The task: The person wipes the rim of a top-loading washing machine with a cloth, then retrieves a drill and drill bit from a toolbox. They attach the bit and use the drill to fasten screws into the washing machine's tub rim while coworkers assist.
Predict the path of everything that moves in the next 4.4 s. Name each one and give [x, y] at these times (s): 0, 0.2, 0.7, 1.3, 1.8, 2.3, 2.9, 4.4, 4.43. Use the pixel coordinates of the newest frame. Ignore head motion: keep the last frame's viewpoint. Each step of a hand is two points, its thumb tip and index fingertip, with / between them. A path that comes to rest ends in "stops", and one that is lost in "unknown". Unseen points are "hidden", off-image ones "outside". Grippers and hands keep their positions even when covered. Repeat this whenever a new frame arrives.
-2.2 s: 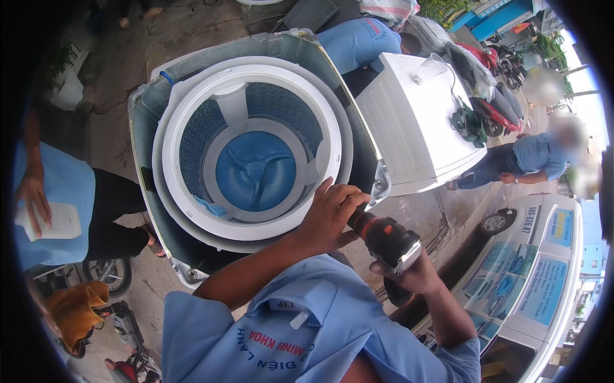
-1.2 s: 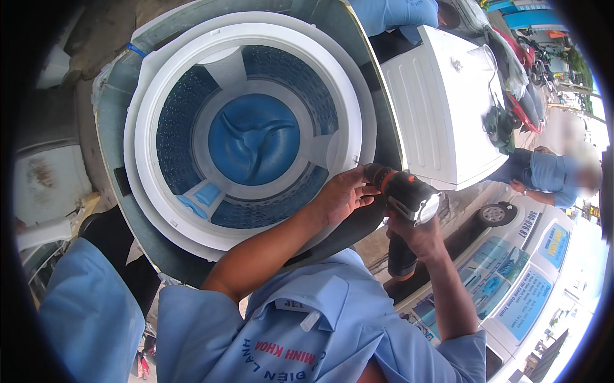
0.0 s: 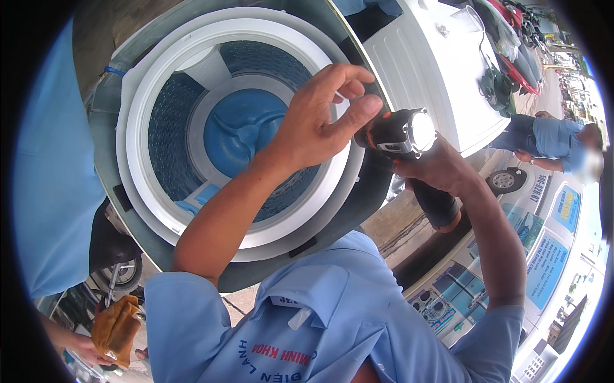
black and orange cordless drill: [398, 133] [408, 131] [410, 121] [411, 129] [411, 131] [410, 132] [406, 134] [398, 135] [398, 136]
left hand: [381, 111]/[371, 94] [427, 151]/[427, 116] [417, 119]/[421, 108] [415, 127]/[422, 114] [421, 129]/[421, 115] [420, 128]/[418, 117] [410, 132]/[416, 120] [350, 166]/[336, 113] [350, 166]/[335, 113]
right hand: [398, 167]/[394, 146] [394, 169]/[392, 151] [396, 158]/[394, 151] [395, 163]/[393, 155] [393, 164]/[392, 155] [392, 165]/[392, 156] [386, 166]/[388, 162] [396, 166]/[395, 140] [395, 167]/[394, 141]

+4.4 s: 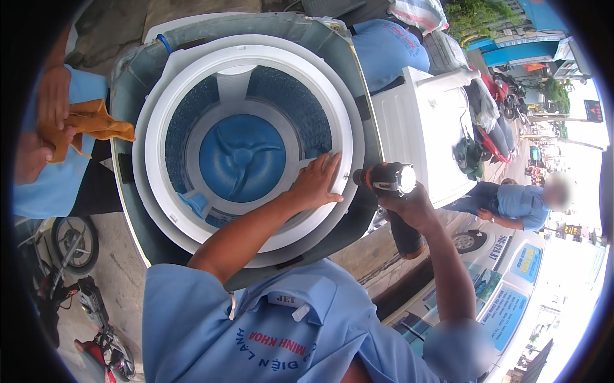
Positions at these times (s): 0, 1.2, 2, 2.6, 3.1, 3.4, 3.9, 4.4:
black and orange cordless drill: [389, 179] [446, 291] [431, 291] [431, 297] [412, 288] [401, 326] [378, 378] outside
left hand: [339, 201]/[337, 154] [335, 187]/[341, 175] [366, 147]/[362, 149] [358, 256]/[360, 250] [405, 268]/[404, 230] [388, 331]/[451, 259] [364, 368]/[375, 350] outside
right hand: [383, 202]/[384, 183] [429, 307]/[440, 275] [412, 304]/[437, 276] [411, 309]/[435, 282] [389, 299]/[421, 263] [387, 347]/[410, 304] outside/[411, 354] outside

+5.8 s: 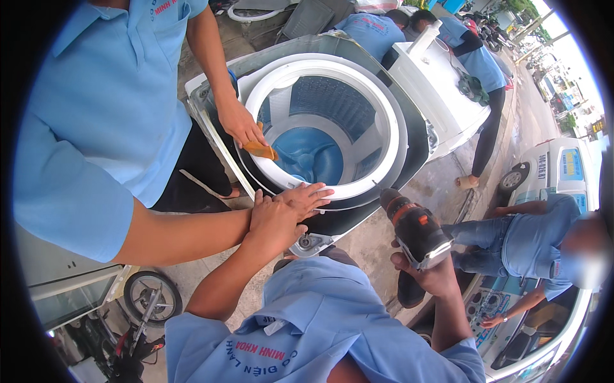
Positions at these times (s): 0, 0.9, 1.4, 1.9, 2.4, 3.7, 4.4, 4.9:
black and orange cordless drill: [416, 230] [326, 202] [339, 202] [368, 216] [383, 215] [395, 222] [397, 231] [391, 236]
left hand: [311, 228]/[312, 190] [290, 195]/[287, 181] [286, 195]/[285, 183] [284, 193]/[282, 183] [283, 193]/[280, 183] [284, 191]/[281, 182] [355, 178]/[359, 153] [403, 170]/[413, 138]
right hand: [392, 260]/[408, 225] [332, 225]/[321, 182] [346, 229]/[340, 176] [371, 244]/[372, 192] [379, 244]/[395, 191] [398, 226]/[416, 206] [404, 228]/[412, 220] [399, 233]/[409, 226]

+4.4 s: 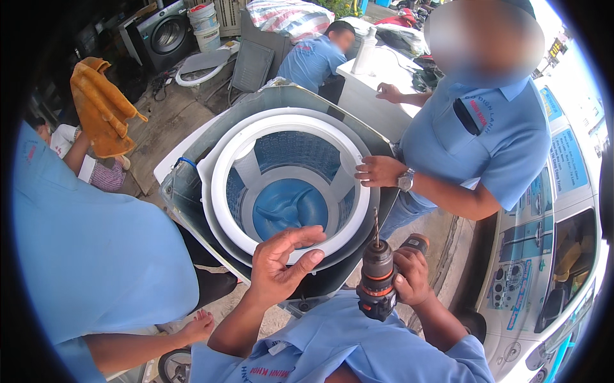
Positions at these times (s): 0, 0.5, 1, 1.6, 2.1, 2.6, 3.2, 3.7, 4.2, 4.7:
black and orange cordless drill: [378, 283] [372, 292] [372, 285] [349, 311] [380, 308] [371, 299] [387, 242] [367, 244] [369, 248] [370, 248]
small black plastic case: hidden hidden hidden hidden [267, 352] [267, 352] [267, 352] [267, 352] [273, 368] outside
left hand: [319, 255]/[316, 229] [356, 247]/[357, 212] [341, 226]/[346, 211] [281, 244]/[283, 246] [258, 310]/[257, 314] [262, 335]/[258, 327] [298, 340]/[291, 339] [278, 377]/[280, 345] [253, 360]/[265, 321] outside/[268, 353]
right hand: [386, 275]/[387, 274] [382, 282]/[383, 285] [377, 278]/[383, 271] [371, 300]/[355, 297] [386, 313]/[399, 291] [374, 312]/[382, 276] [383, 257]/[383, 224] [369, 258]/[356, 223] [372, 263]/[360, 225] [373, 263]/[364, 228]

